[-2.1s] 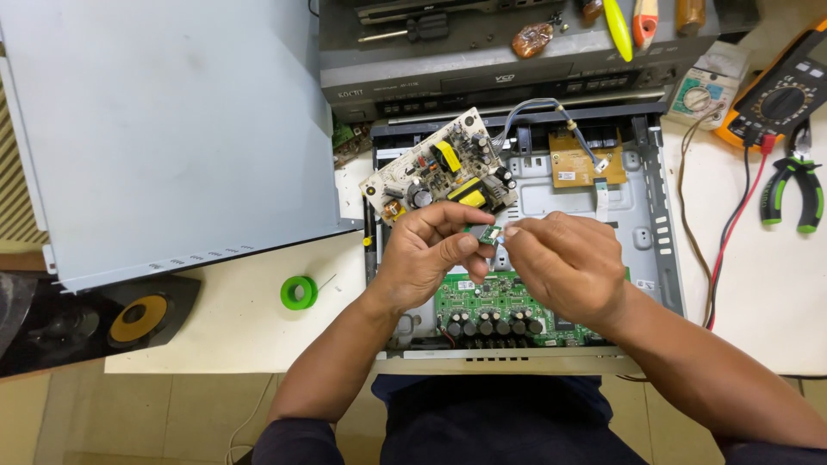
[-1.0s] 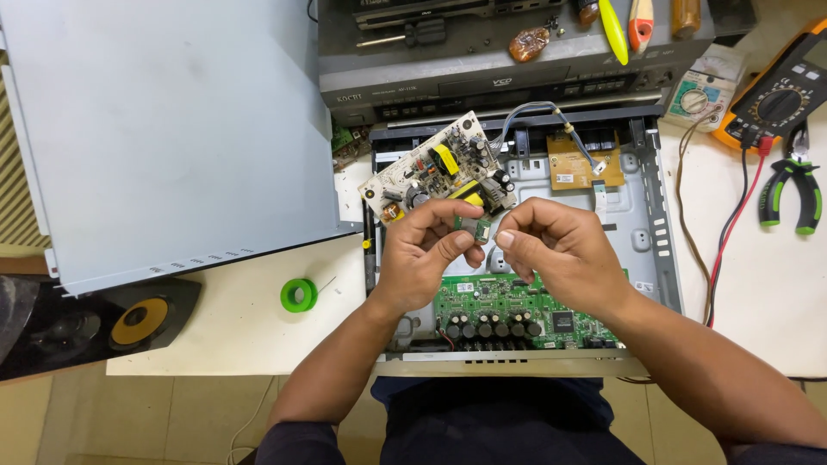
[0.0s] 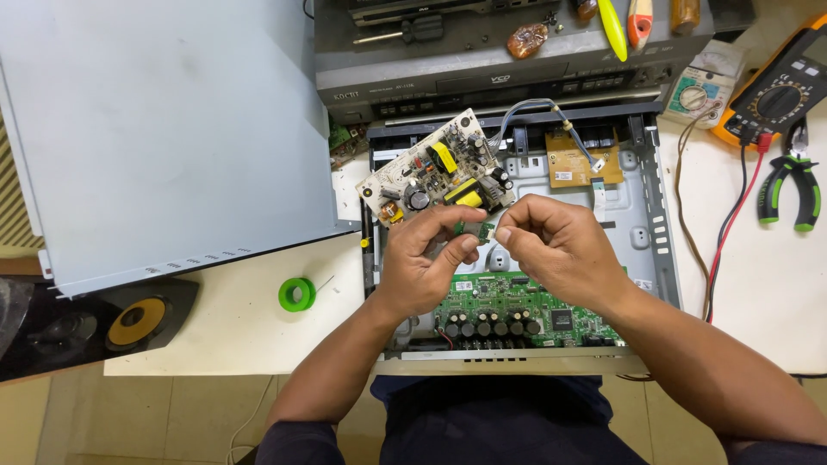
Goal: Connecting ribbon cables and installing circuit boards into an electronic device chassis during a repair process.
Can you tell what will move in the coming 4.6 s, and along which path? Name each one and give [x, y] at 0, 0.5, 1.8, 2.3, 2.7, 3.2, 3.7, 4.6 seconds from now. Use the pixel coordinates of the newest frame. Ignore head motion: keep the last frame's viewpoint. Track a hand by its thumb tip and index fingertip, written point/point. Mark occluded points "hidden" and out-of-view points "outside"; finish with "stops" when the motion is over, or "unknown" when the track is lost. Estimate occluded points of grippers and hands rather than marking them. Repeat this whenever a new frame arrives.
left hand: [473, 234]/[482, 216] [478, 241]/[487, 222] [476, 248]/[482, 233] [475, 247]/[479, 228] [475, 246]/[477, 223] [476, 250]/[480, 235] [475, 254]/[479, 240] [469, 246]/[475, 231]

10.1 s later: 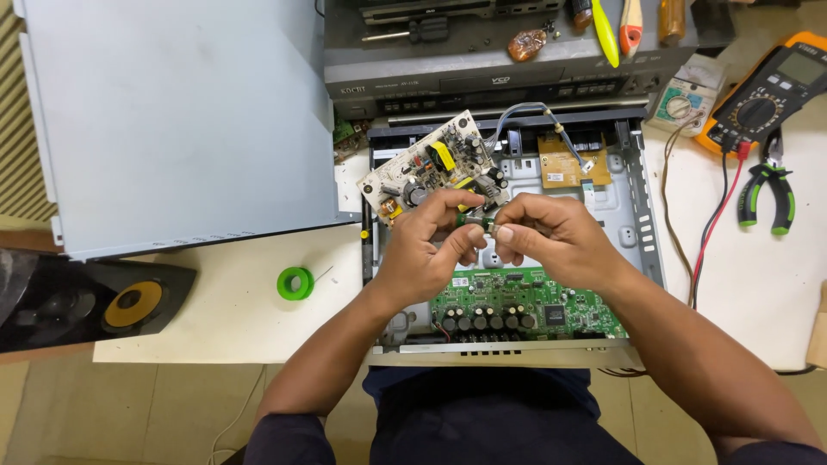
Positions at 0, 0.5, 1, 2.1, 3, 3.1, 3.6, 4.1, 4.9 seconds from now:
small green circuit board: [474, 221] [537, 202] [578, 190] [559, 257] [528, 262] [526, 263] [518, 274] [512, 271] [512, 268]
thin gray cable with white connector: [492, 225] [541, 248] hidden [540, 252] [543, 266] [540, 266] [524, 260] [521, 255] [519, 253]
left hand: [478, 229]/[482, 206] outside/[522, 376] outside [446, 306]/[448, 276] [455, 301]/[460, 273] [467, 295]/[475, 264] [498, 269]/[508, 249] [489, 268]/[501, 246] [486, 267]/[499, 250]
right hand: [501, 230]/[497, 242] [561, 219]/[556, 215] [572, 206]/[575, 189] [574, 253]/[558, 250] [552, 269]/[538, 252] [549, 271]/[538, 257] [541, 279]/[530, 268] [543, 269]/[529, 265] [542, 266]/[529, 265]

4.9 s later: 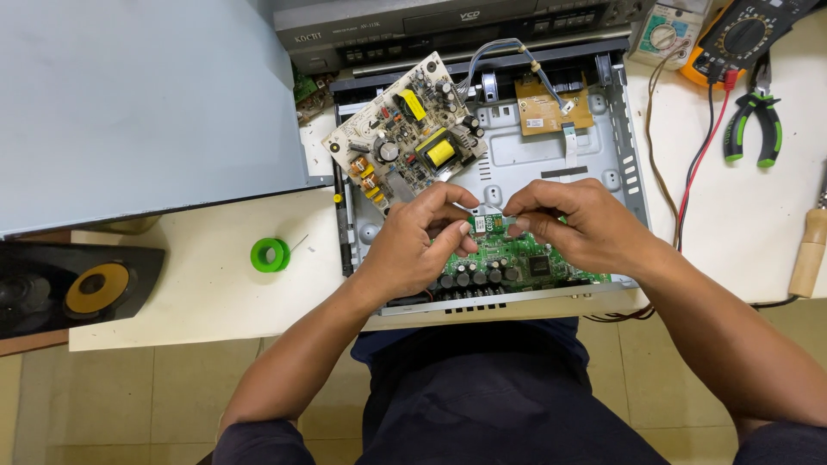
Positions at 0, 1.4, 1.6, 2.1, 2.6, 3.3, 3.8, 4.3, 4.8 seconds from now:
small green circuit board: [490, 223] [534, 166] [538, 165] [546, 164] [529, 175] [528, 174] [531, 182] [624, 199] [647, 170]
beige power supply board with yellow transformers: [406, 137] [405, 147] [407, 146] [458, 158] [454, 163] [446, 165] [447, 161] [442, 153] [423, 143]
thin gray cable with white connector: [496, 208] [513, 217] [517, 212] [519, 186] [511, 186] [519, 186] [521, 185] [515, 187] [512, 181]
left hand: [462, 224]/[475, 206] [398, 181]/[369, 105] [392, 181]/[374, 112] [413, 195]/[430, 175] [409, 192]/[412, 157] [418, 202]/[407, 155] [419, 195]/[411, 156] [412, 190]/[404, 152] [394, 173]/[381, 143]
right hand: [521, 219]/[508, 220] [549, 169]/[535, 152] [552, 167]/[537, 152] [553, 170]/[540, 115] [533, 183]/[513, 144] [533, 182]/[512, 150] [536, 190]/[518, 158] [634, 180]/[574, 171] [628, 168]/[589, 183]

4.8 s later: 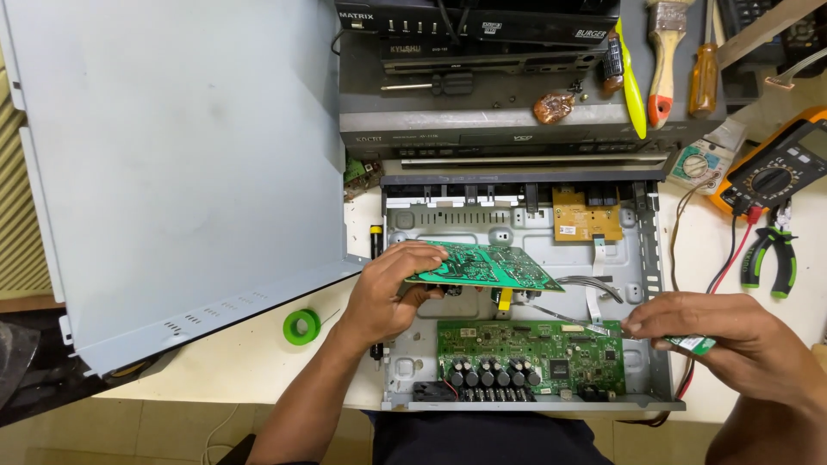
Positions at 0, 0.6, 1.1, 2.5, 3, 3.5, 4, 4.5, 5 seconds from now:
small green circuit board: [691, 344] [601, 300] [550, 240] [458, 268] [500, 267] [483, 290] [467, 310] hidden hidden
beige power supply board with yellow transformers: [478, 267] [467, 256] [393, 242] [414, 263] [429, 261] [443, 263] [469, 238] [440, 244] [450, 267]
thin gray cable with white connector: [558, 315] [554, 319] [528, 313] [441, 296] [491, 300] [482, 299] [448, 318] hidden hidden
left hand: [446, 288]/[440, 265] [428, 286]/[417, 258] [346, 292]/[332, 257] [372, 311]/[354, 276] [387, 310]/[365, 274] [402, 305]/[383, 268] [432, 262]/[417, 255] [384, 241]/[387, 226] [392, 247]/[395, 233]
right hand: [674, 338]/[633, 337] [601, 324]/[592, 308] [563, 253]/[561, 251] [493, 259]/[478, 260] [512, 255]/[510, 246] [500, 281]/[496, 294] [479, 300]/[474, 309] [485, 297]/[471, 302] [490, 298]/[475, 301]

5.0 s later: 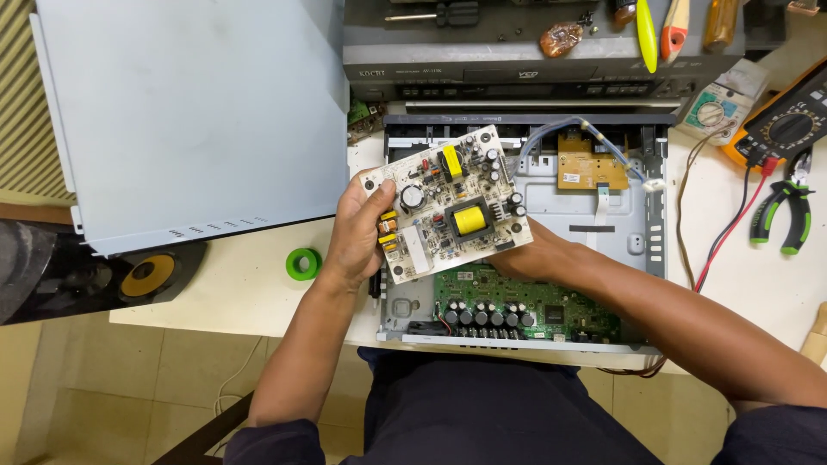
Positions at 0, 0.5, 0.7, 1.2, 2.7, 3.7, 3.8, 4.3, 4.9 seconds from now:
beige power supply board with yellow transformers: [446, 204] [445, 206] [445, 208] [444, 209] [444, 207] [442, 204] [441, 204] [440, 202] [433, 183]
left hand: [389, 180]/[394, 169] [390, 180]/[395, 167] [392, 181]/[395, 167] [391, 181]/[394, 169] [387, 184]/[390, 171] [382, 185]/[386, 172] [382, 185]/[385, 171] [378, 185]/[382, 171] [366, 183]/[366, 171]
right hand: [489, 248]/[474, 251] [524, 247]/[512, 249] [520, 253]/[508, 254] [517, 254]/[507, 255] [463, 246]/[459, 248] [488, 247]/[485, 233] [489, 249]/[484, 233] [489, 235]/[481, 209] [533, 195]/[527, 185]

